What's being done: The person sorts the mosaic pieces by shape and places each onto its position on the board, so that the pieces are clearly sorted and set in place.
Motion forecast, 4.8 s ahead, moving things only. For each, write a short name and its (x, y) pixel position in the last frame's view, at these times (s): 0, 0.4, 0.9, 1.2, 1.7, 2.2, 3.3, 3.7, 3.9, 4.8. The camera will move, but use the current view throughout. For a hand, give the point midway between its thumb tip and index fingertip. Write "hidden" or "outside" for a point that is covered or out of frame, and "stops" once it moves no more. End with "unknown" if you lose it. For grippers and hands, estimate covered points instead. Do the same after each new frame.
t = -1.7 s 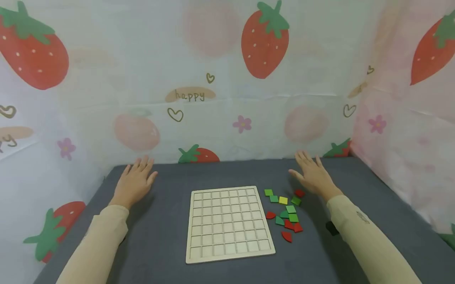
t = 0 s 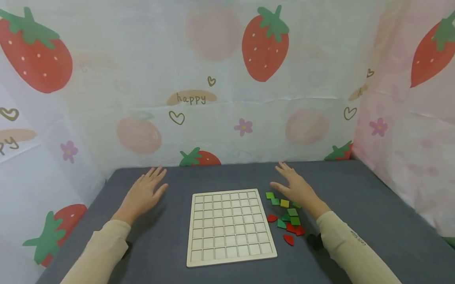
left hand: (168, 176) (171, 177) (175, 177) (177, 177) (182, 181) (188, 192) (193, 209) stops
right hand: (268, 174) (264, 173) (267, 173) (265, 174) (263, 176) (265, 180) (265, 192) (265, 194) stops

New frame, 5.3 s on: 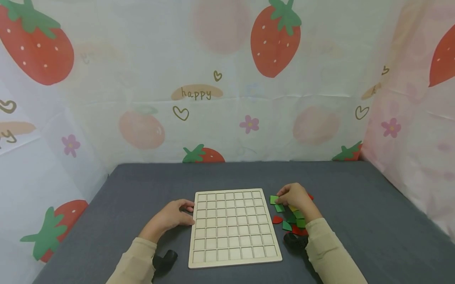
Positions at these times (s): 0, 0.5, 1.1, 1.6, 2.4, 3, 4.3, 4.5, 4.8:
lime green square tile: (274, 200) (273, 201) (269, 200) (266, 200) (256, 202) (244, 203) (221, 205) (219, 205) (217, 205)
right hand: (271, 196) (269, 195) (266, 194) (263, 193) (254, 196) (243, 196) (221, 198) (219, 198) (216, 198)

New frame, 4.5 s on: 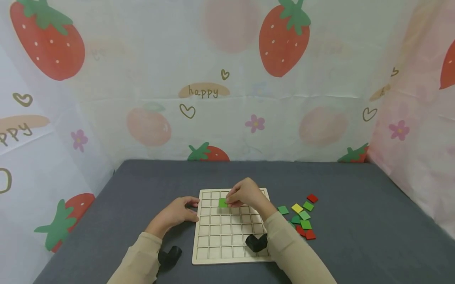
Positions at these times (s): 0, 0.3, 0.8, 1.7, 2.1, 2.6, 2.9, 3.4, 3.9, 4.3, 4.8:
lime green square tile: (223, 203) (221, 203) (215, 204) (207, 207) stops
right hand: (223, 196) (221, 196) (215, 197) (208, 200) (207, 201) (207, 203) (207, 203) (214, 198) (226, 194) (236, 192) (247, 190)

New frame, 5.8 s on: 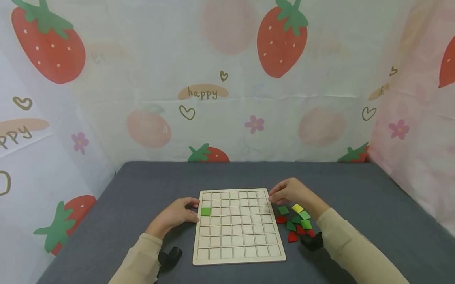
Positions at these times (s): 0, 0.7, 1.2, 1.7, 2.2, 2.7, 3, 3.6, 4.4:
medium green square tile: (283, 210) (283, 210) (283, 210) (283, 210) (283, 210) (283, 210) (283, 209) (278, 205) (261, 203)
right hand: (263, 193) (271, 195) (275, 196) (277, 202) (278, 205) (279, 206) (279, 204) (274, 199) (257, 197)

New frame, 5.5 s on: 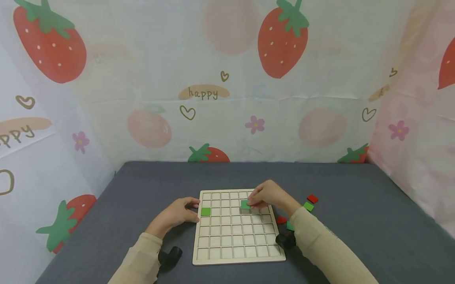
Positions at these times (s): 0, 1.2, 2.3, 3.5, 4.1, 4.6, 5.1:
medium green square tile: (245, 204) (231, 207) (219, 209) stops
right hand: (244, 198) (230, 201) (220, 202) (216, 204) (217, 204) (225, 200) (235, 200)

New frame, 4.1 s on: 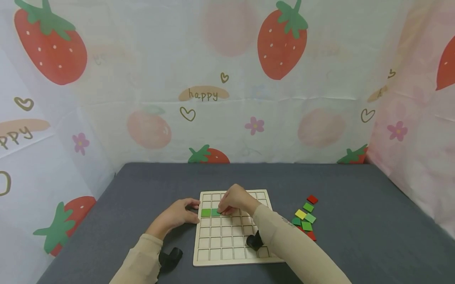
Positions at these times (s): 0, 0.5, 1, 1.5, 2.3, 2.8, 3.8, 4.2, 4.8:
right hand: (217, 205) (225, 201) (235, 201) (247, 199) (264, 200) (273, 201) (288, 200) (290, 201) (292, 203)

